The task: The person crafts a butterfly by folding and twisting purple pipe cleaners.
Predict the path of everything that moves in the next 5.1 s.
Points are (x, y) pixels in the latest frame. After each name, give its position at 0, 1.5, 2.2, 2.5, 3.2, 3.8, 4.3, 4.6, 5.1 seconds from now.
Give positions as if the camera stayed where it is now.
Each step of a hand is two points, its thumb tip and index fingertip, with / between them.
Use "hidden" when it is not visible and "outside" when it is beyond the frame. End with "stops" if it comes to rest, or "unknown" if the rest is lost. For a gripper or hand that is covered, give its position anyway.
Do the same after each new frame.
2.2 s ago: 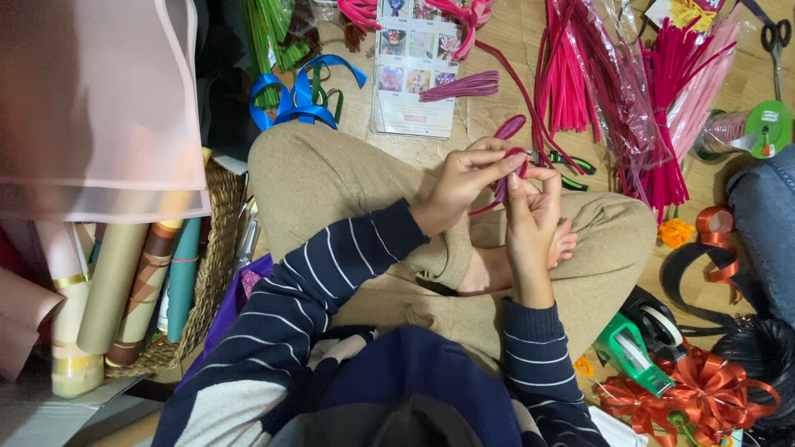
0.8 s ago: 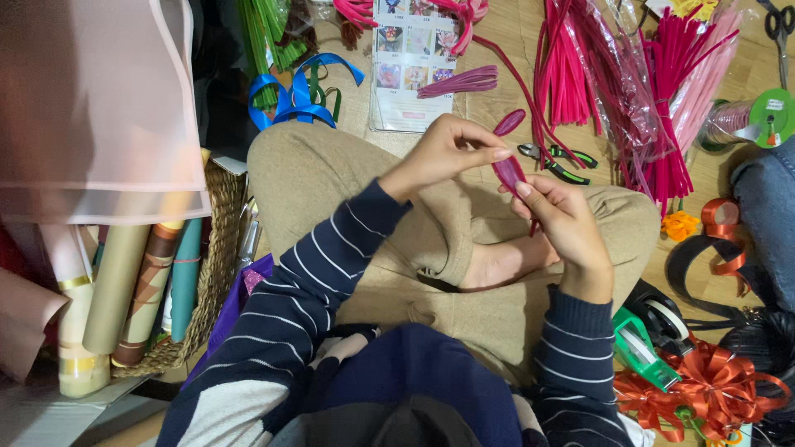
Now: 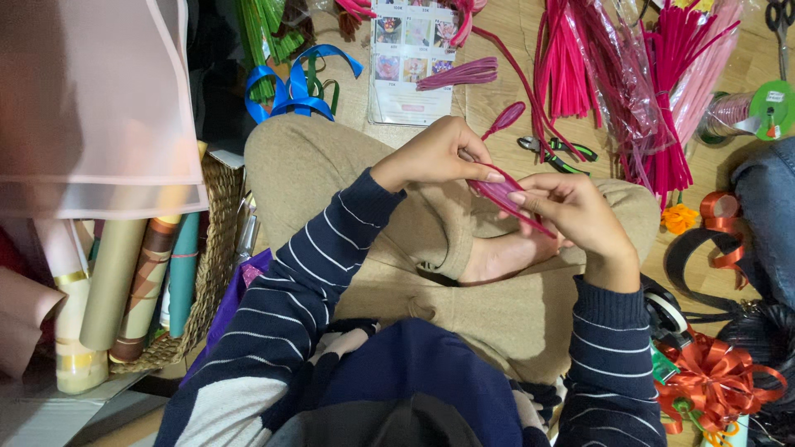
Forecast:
purple pipe cleaner wing: (499, 191) (506, 206) (510, 188) (509, 191) (510, 227) (500, 230) (494, 206) (525, 160) (512, 153)
left hand: (496, 177)/(497, 176) (505, 219)/(494, 240) (517, 192)/(503, 204) (518, 196)/(501, 208) (515, 237)/(486, 243) (489, 237)/(474, 240) (503, 226)/(492, 225) (531, 185)/(536, 171) (523, 175)/(521, 165)
right hand: (516, 199)/(505, 198) (514, 212)/(525, 219) (535, 180)/(538, 182) (532, 198)/(542, 202) (531, 216)/(522, 223) (512, 229)/(512, 227) (515, 218)/(520, 210) (535, 194)/(549, 197) (522, 180)/(532, 188)

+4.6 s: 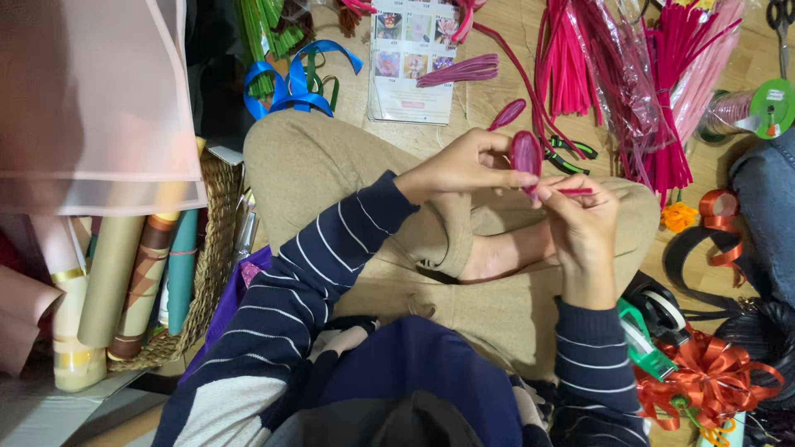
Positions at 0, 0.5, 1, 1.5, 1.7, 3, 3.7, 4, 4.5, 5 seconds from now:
purple pipe cleaner wing: (525, 156) (513, 149) (511, 147) (508, 147) (510, 151) (504, 152) (495, 137) (501, 154) (481, 116) (496, 128)
left hand: (531, 182)/(536, 167) (524, 172)/(521, 161) (523, 171)/(523, 160) (523, 172)/(521, 166) (522, 179)/(521, 171) (516, 180)/(506, 171) (509, 161)/(510, 162) (517, 189)/(515, 179) (508, 133)/(501, 133) (518, 153)/(510, 150)
right hand: (535, 191)/(549, 194) (522, 177)/(532, 185) (530, 187)/(534, 192) (516, 191)/(508, 190) (521, 186)/(518, 189) (527, 172)/(522, 169) (501, 177)/(505, 178) (520, 184)/(513, 179) (489, 153)/(496, 143) (500, 155)/(507, 162)

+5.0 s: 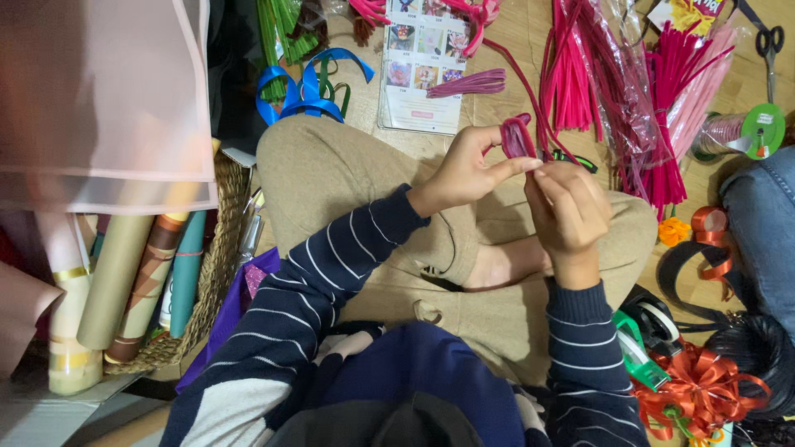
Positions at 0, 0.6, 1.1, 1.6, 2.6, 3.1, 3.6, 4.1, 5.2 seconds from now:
purple pipe cleaner wing: (517, 139) (522, 159) (517, 140) (518, 145) (526, 178) (523, 184) (512, 190) (552, 171) (514, 163)
left hand: (538, 163)/(530, 160) (534, 184)/(527, 179) (537, 172)/(529, 164) (536, 179)/(526, 174) (517, 204)/(525, 163) (511, 198)/(519, 196) (503, 197)/(510, 180) (531, 155)/(514, 123) (521, 151)/(520, 146)
right hand: (519, 165)/(527, 172) (517, 203)/(522, 195) (538, 172)/(520, 181) (510, 187)/(519, 188) (532, 175)/(529, 160) (542, 172)/(527, 178) (517, 204)/(517, 190) (539, 181)/(567, 157) (507, 178)/(512, 167)

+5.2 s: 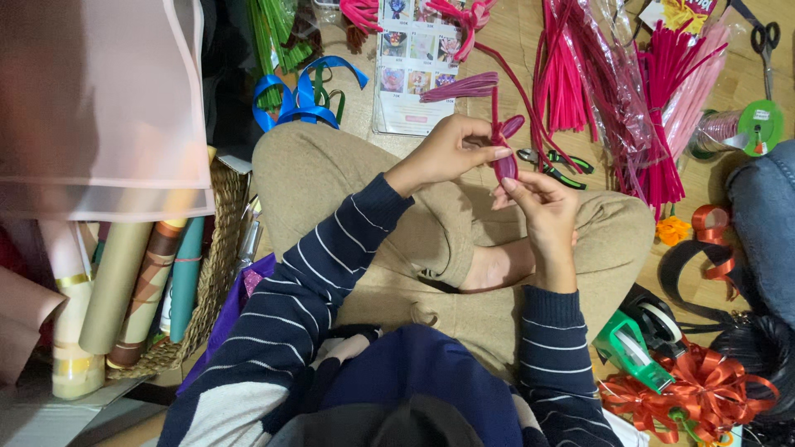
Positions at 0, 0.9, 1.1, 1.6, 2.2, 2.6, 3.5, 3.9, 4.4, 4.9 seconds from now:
purple pipe cleaner wing: (504, 165) (507, 169) (511, 162) (506, 173) (506, 176) (506, 172) (511, 154) (511, 146) stops
left hand: (511, 153)/(510, 148) (513, 166)/(512, 158) (518, 161)/(515, 153) (510, 167)/(511, 159) (510, 168)/(506, 167) (507, 162)/(502, 161) (511, 140)/(503, 147) (509, 132)/(507, 133) (513, 147)/(511, 139) (511, 144)/(510, 138)
right hand: (498, 180)/(503, 169) (499, 180)/(517, 162) (518, 173)/(530, 154) (501, 172)/(512, 165) (508, 176)/(518, 161) (510, 176)/(520, 158) (544, 166)/(554, 129) (508, 166)/(530, 143) (512, 163)/(525, 154) (508, 170)/(532, 149)

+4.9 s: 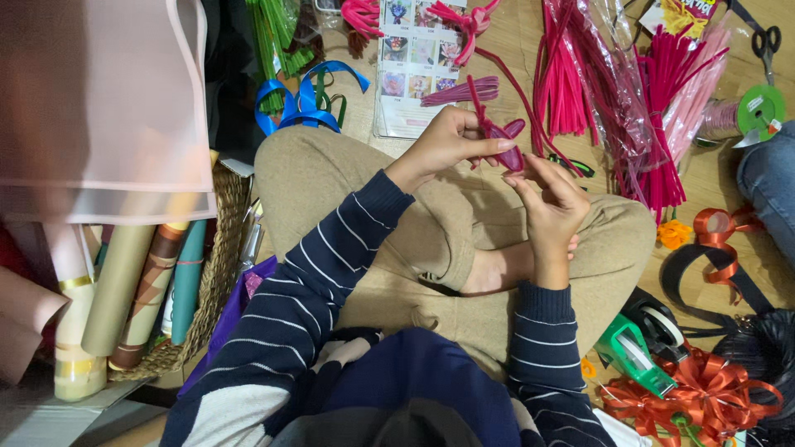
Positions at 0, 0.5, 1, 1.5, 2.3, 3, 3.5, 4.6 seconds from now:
purple pipe cleaner wing: (507, 151) (504, 154) (506, 147) (523, 152) (529, 188) (524, 184) (522, 180) (525, 176)
left hand: (510, 148)/(509, 142) (513, 155)/(511, 143) (509, 141)/(505, 136) (517, 162)/(529, 154) (519, 199)/(526, 183) (516, 197)/(523, 178) (509, 188)/(515, 173) (518, 190)/(521, 174)
right hand: (507, 173)/(531, 153) (505, 171)/(518, 157) (505, 168)/(528, 148) (572, 169)/(557, 145) (556, 176)/(552, 187) (549, 172)/(538, 179) (528, 180)/(532, 161) (539, 162)/(510, 154)

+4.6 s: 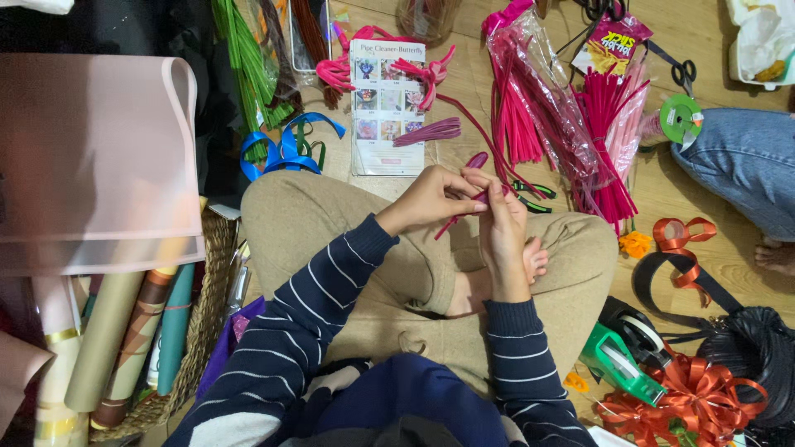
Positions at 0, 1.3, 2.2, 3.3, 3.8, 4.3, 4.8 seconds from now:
purple pipe cleaner wing: (488, 195) (482, 196) (467, 165) (470, 177) (470, 171) (465, 211) (467, 207)
left hand: (483, 208)/(485, 193) (479, 215)/(480, 207) (479, 174)/(474, 166) (470, 168)/(465, 166) (483, 182)/(480, 173) (479, 220)/(481, 220) (480, 222)/(478, 225)
right hand: (498, 182)/(473, 177) (516, 185)/(492, 170) (495, 185)/(479, 173) (469, 190)/(467, 186) (469, 190)/(472, 190) (486, 197)/(482, 191) (487, 193)/(483, 195)

